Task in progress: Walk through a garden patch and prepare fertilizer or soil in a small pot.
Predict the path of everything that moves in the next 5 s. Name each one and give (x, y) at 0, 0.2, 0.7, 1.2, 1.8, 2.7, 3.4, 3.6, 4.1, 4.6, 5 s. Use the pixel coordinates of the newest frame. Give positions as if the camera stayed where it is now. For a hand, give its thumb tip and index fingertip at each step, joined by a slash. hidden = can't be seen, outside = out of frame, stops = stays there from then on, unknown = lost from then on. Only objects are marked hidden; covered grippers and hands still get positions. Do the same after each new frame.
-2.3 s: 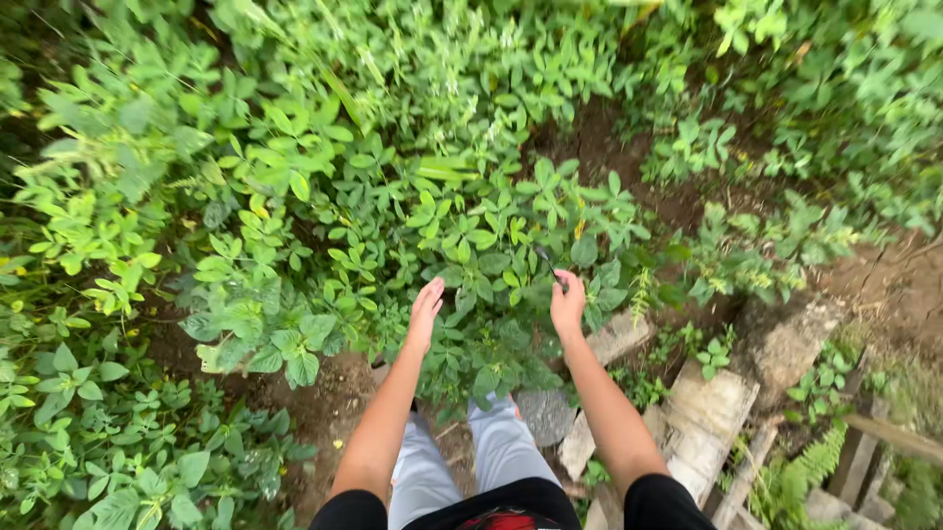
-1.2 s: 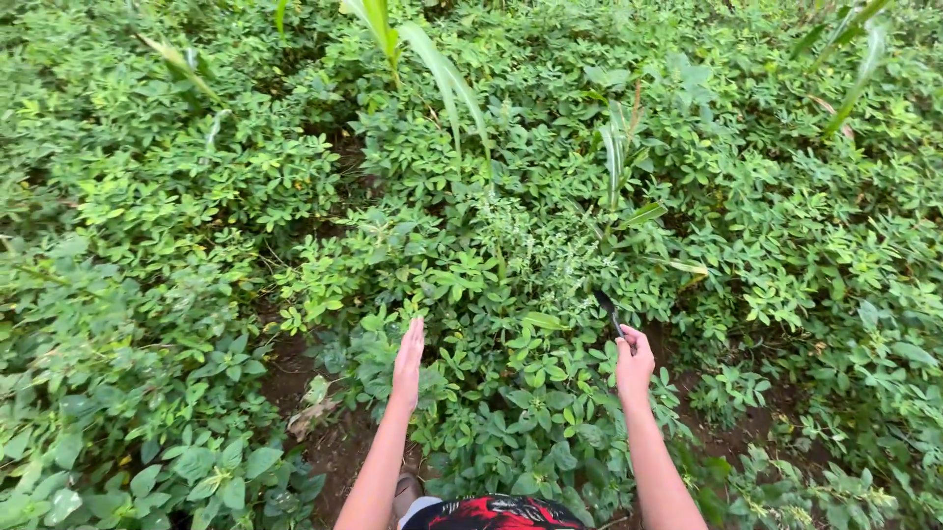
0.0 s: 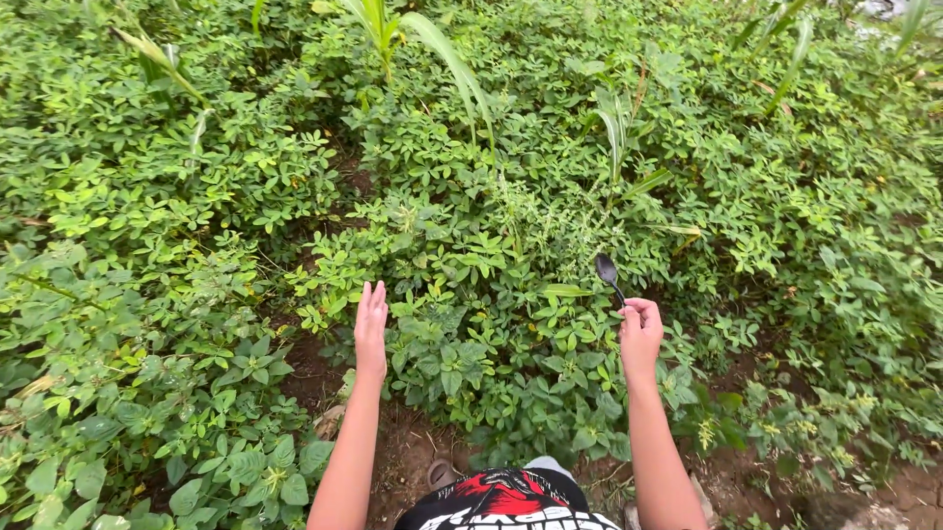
black spoon: (614, 284) (608, 277) (592, 263) (573, 242) (542, 219) (443, 295) outside outside outside outside outside
left hand: (376, 304)/(367, 281) (372, 306)/(363, 284) (359, 328)/(346, 306) (328, 349)/(305, 329) (324, 342)/(302, 328) outside outside outside outside outside outside
right hand: (628, 305)/(628, 299) (621, 299)/(619, 295) (606, 287)/(599, 281) (586, 266)/(575, 259) (560, 236)/(549, 232) (468, 300)/(455, 302) outside outside outside outside outside

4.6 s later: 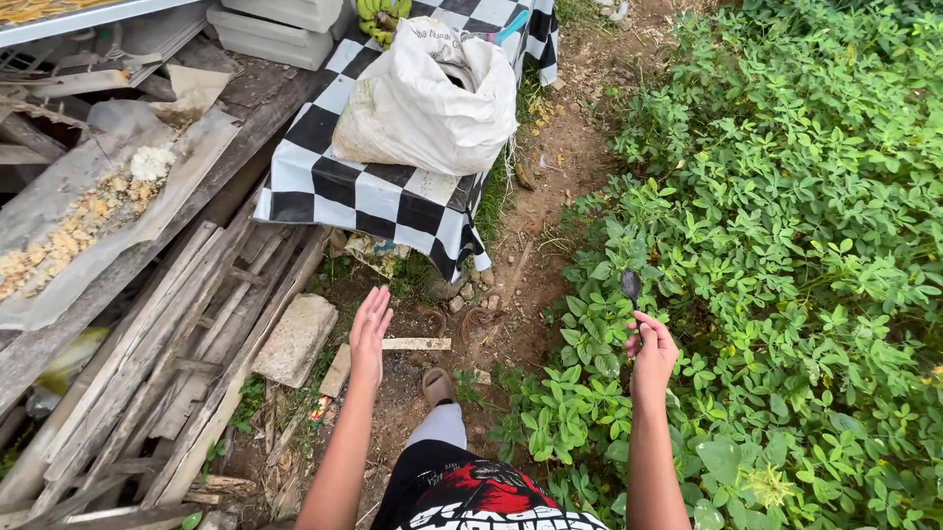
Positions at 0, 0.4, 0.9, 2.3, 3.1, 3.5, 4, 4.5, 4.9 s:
black spoon: (634, 300) (634, 240) (632, 195) (677, 85) (632, 29) (610, 16) outside outside outside
left hand: (374, 313)/(377, 288) (403, 231)/(405, 213) (423, 169)/(428, 156) (510, 27)/(507, 18) outside outside outside outside outside
right hand: (645, 323)/(636, 311) (642, 262)/(636, 252) (639, 215)/(632, 207) (686, 97)/(684, 93) (642, 37)/(638, 34) (621, 23)/(617, 22) (619, 1)/outside outside outside

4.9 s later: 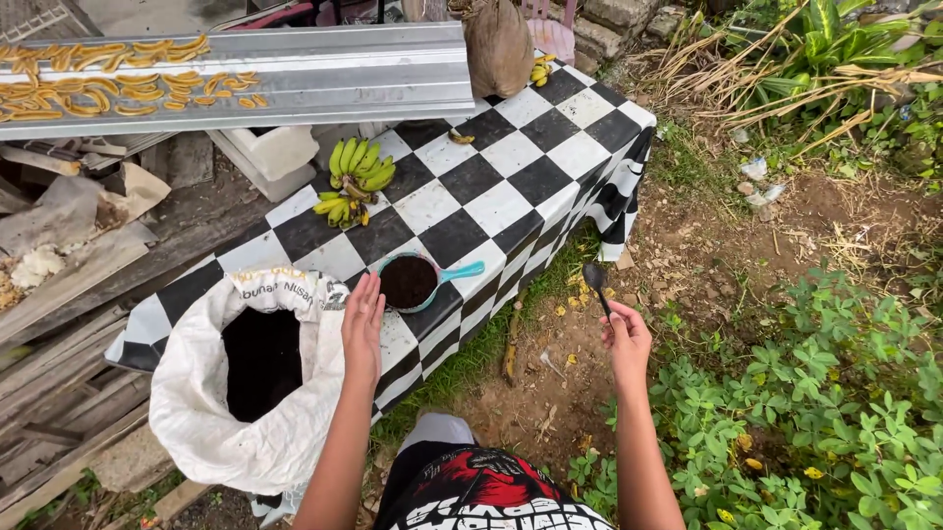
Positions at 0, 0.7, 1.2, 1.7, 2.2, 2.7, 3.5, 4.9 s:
black spoon: (600, 291) (551, 210) (455, 205) (427, 216) (434, 243) (433, 253) (443, 237) (427, 251)
left hand: (364, 302)/(365, 275) (352, 237)/(348, 218) (317, 256)/(309, 239) (373, 265)/(355, 255) (387, 273)/(371, 267) (394, 285)/(380, 277) (391, 283)/(384, 271) (381, 313)/(368, 302)
right hand: (614, 313)/(610, 302) (564, 230)/(560, 222) (480, 215)/(466, 204) (448, 209)/(437, 208) (446, 234)/(439, 239) (438, 247)/(435, 249) (462, 230)/(453, 231) (441, 240)/(433, 245)

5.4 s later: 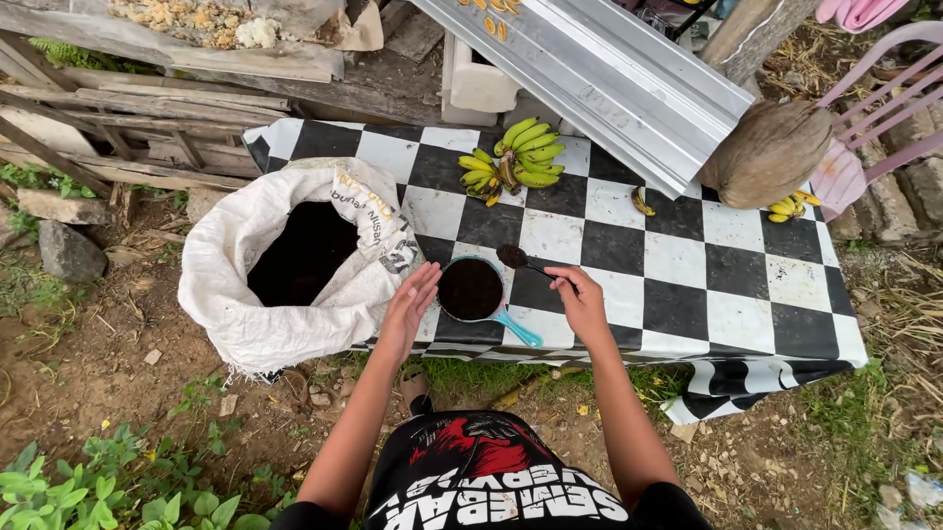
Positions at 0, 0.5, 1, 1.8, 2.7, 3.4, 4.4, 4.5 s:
black spoon: (528, 265) (517, 255) (583, 281) (808, 434) outside outside outside outside
left hand: (417, 286)/(429, 263) (384, 286)/(401, 265) (446, 258)/(467, 244) (647, 276)/(666, 273) (847, 397)/(862, 388) outside outside outside
right hand: (560, 278)/(546, 270) (555, 274)/(540, 268) (612, 312)/(600, 300) (817, 487)/(825, 466) outside outside outside outside

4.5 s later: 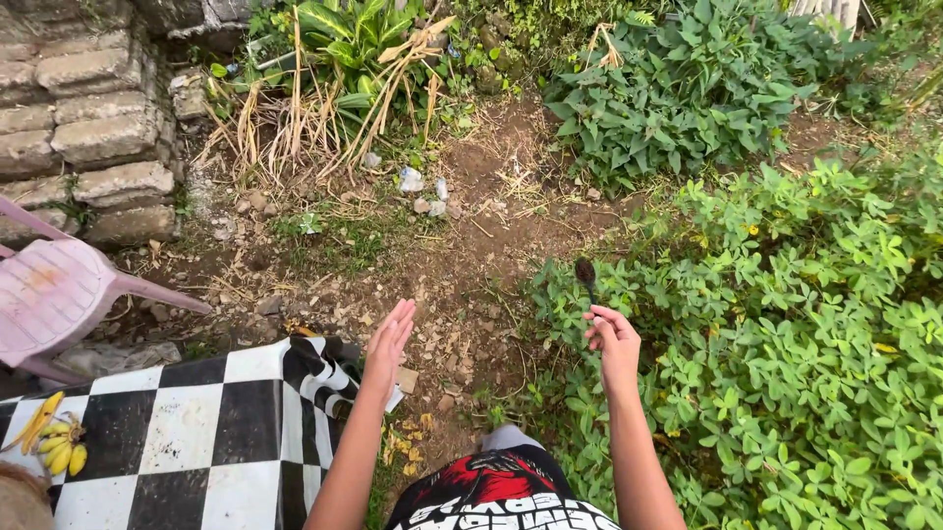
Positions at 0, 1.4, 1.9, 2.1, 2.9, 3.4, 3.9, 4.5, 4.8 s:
black spoon: (589, 287) (622, 164) (653, 84) (671, 73) (759, 34) outside outside outside outside
left hand: (394, 321)/(403, 301) (456, 147)/(469, 142) (502, 43)/(515, 41) (516, 44)/(529, 44) outside outside outside outside outside
right hand: (599, 318)/(593, 307) (622, 191)/(620, 183) (650, 108)/(651, 100) (664, 96)/(666, 89) (753, 54)/(753, 49) (797, 10)/(796, 6) outside outside outside

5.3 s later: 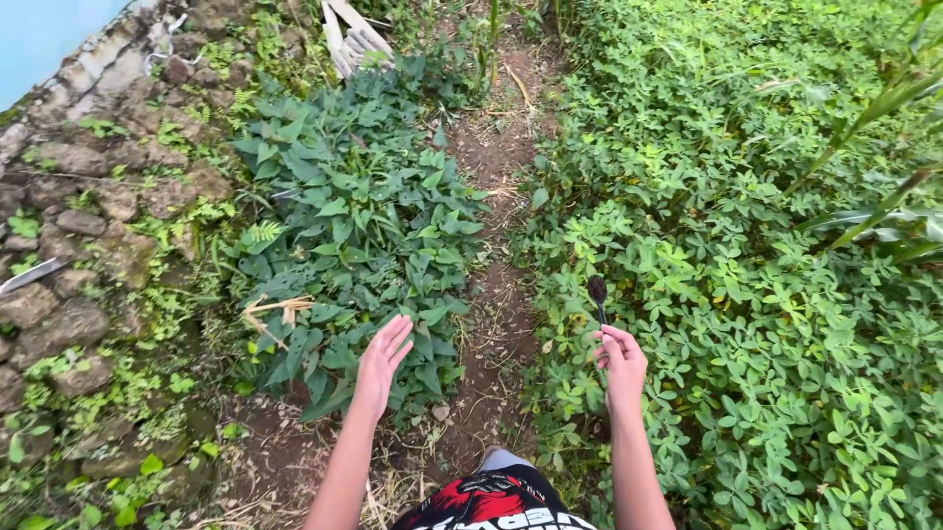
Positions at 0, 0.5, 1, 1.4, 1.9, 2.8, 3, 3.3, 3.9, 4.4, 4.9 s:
black spoon: (600, 305) (610, 275) (599, 270) (592, 258) (595, 240) (595, 183) (593, 173) (587, 154) (581, 101) (564, 55) (555, 25)
left hand: (378, 334)/(399, 317) (392, 283)/(410, 270) (388, 277)/(400, 261) (395, 267)/(410, 254) (392, 232)/(407, 223) (417, 183)/(431, 177) (420, 181)/(432, 176) (423, 167)/(434, 162) (422, 117)/(431, 113) (411, 63)/(419, 60) (423, 38)/(431, 37)
right hand: (608, 336)/(603, 326) (613, 305)/(610, 295) (605, 300)/(603, 291) (596, 287)/(593, 280) (597, 269)/(596, 261) (599, 208)/(597, 202) (597, 197)/(595, 190) (592, 176)/(590, 171) (587, 121)/(584, 117) (571, 72)/(568, 69) (561, 41)/(559, 39)

